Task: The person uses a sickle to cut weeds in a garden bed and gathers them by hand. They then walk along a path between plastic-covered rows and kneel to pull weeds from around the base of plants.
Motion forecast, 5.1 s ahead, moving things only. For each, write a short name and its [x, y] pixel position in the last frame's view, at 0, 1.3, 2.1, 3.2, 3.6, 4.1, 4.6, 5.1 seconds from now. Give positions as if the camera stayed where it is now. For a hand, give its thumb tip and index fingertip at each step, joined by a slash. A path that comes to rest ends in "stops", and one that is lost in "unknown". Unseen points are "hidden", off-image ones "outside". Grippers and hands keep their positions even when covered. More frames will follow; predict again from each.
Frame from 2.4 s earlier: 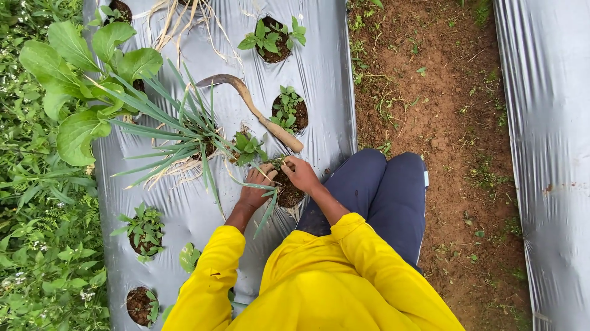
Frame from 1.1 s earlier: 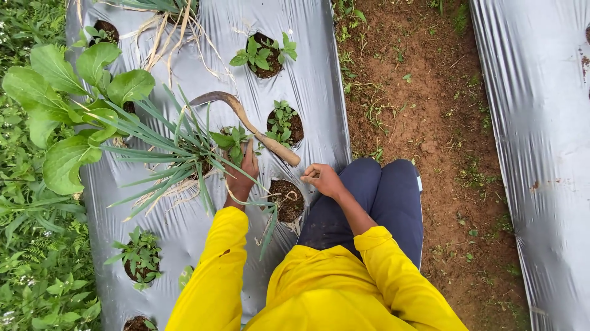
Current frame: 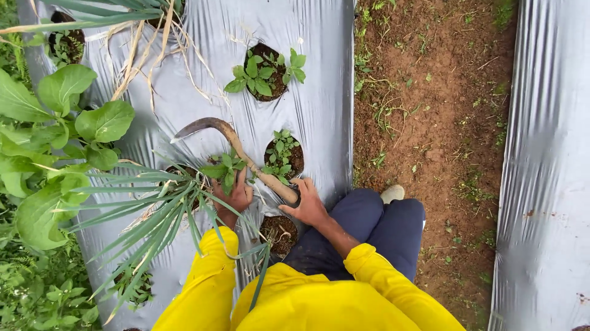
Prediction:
right hand: [281, 208]/[290, 182] [288, 176]/[288, 173] [283, 173]/[284, 166] [298, 163]/[297, 155] [287, 161]/[289, 152] [294, 160]/[293, 158] [277, 164]/[288, 158] [284, 160]/[287, 158]

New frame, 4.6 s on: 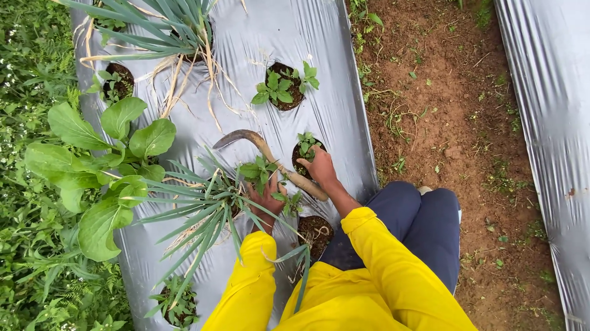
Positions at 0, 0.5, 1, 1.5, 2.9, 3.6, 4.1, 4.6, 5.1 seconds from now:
right hand: [300, 160]/[310, 153] [307, 152]/[309, 150] [286, 206]/[280, 196] [289, 194]/[286, 192] [300, 170]/[295, 165] [299, 183]/[296, 178] [321, 167]/[320, 166] [320, 169]/[322, 169] [323, 151]/[322, 148]

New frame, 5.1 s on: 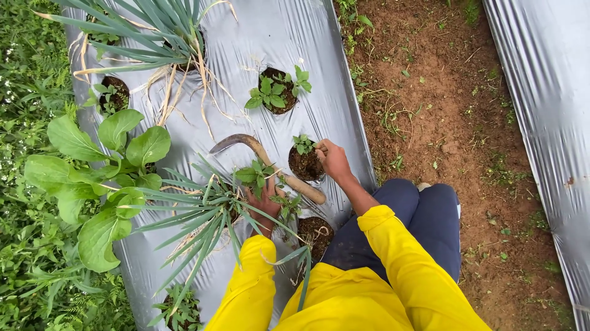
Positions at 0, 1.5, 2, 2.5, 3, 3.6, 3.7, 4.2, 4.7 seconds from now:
sickle with wooden handle: [267, 163] [267, 163] [267, 163] [267, 163] [267, 163] [267, 163] [267, 163] [275, 169] [307, 159]
bunch of leafy green weeds: [256, 176] [257, 178] [258, 177] [256, 175] [260, 174] [260, 173] [258, 174] [259, 174] [263, 200]
left hand: [275, 189]/[269, 177] [274, 192]/[270, 178] [276, 189]/[267, 179] [274, 188]/[269, 172] [278, 186]/[273, 171] [280, 182]/[274, 167] [282, 186]/[271, 170] [275, 186]/[273, 172] [274, 230]/[277, 215]
right hand: [317, 153]/[316, 150] [305, 150]/[306, 141] [305, 146]/[306, 140] [293, 166]/[293, 162] [308, 158]/[306, 149] [296, 164]/[293, 160] [289, 185]/[285, 179] [310, 203]/[311, 186] [337, 203]/[343, 190]

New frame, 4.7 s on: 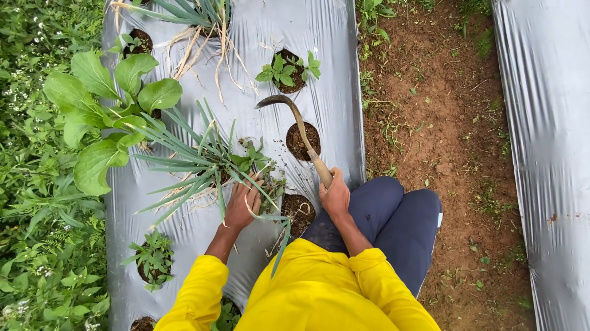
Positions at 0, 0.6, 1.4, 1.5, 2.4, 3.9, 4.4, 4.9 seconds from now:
sickle with wooden handle: [303, 135] [319, 132] [345, 128] [348, 126] [289, 12] [281, 9] stops
bunch of leafy green weeds: [254, 165] [257, 161] [252, 121] [247, 108] [235, 81] stops
left hand: [259, 196]/[265, 182] [273, 186]/[279, 168] [264, 133]/[253, 112] [262, 122]/[250, 99] [254, 94]/[244, 72] stops
right hand: [323, 184]/[330, 172] [327, 184]/[339, 174] [335, 180]/[347, 175] [337, 177]/[349, 173] [311, 50]/[317, 40] [294, 46]/[305, 35] [297, 62]/[304, 53] [303, 84]/[304, 83]

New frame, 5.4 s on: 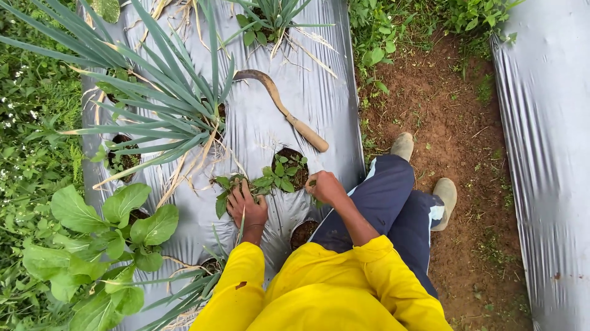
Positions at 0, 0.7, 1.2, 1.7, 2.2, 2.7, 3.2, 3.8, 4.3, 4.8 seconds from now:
right hand: [307, 188]/[307, 186] [298, 161]/[294, 159] [296, 162]/[294, 163] [299, 155]/[295, 154] [245, 192]/[242, 176] [287, 159]/[284, 150] [290, 150]/[290, 149] [283, 156]/[282, 154] [247, 191]/[240, 173] [292, 178]/[281, 167]

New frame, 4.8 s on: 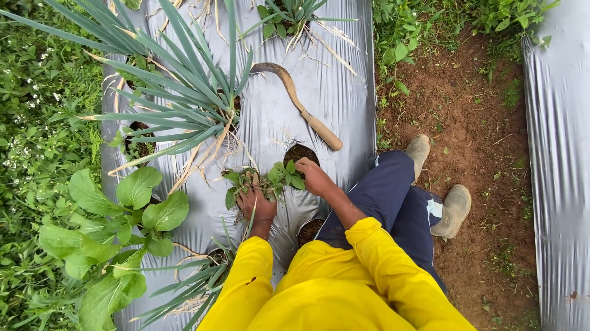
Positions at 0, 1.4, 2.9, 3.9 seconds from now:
right hand: [303, 178]/[293, 165] [292, 175]/[291, 169] [256, 183]/[248, 171] [296, 164]/[296, 164]

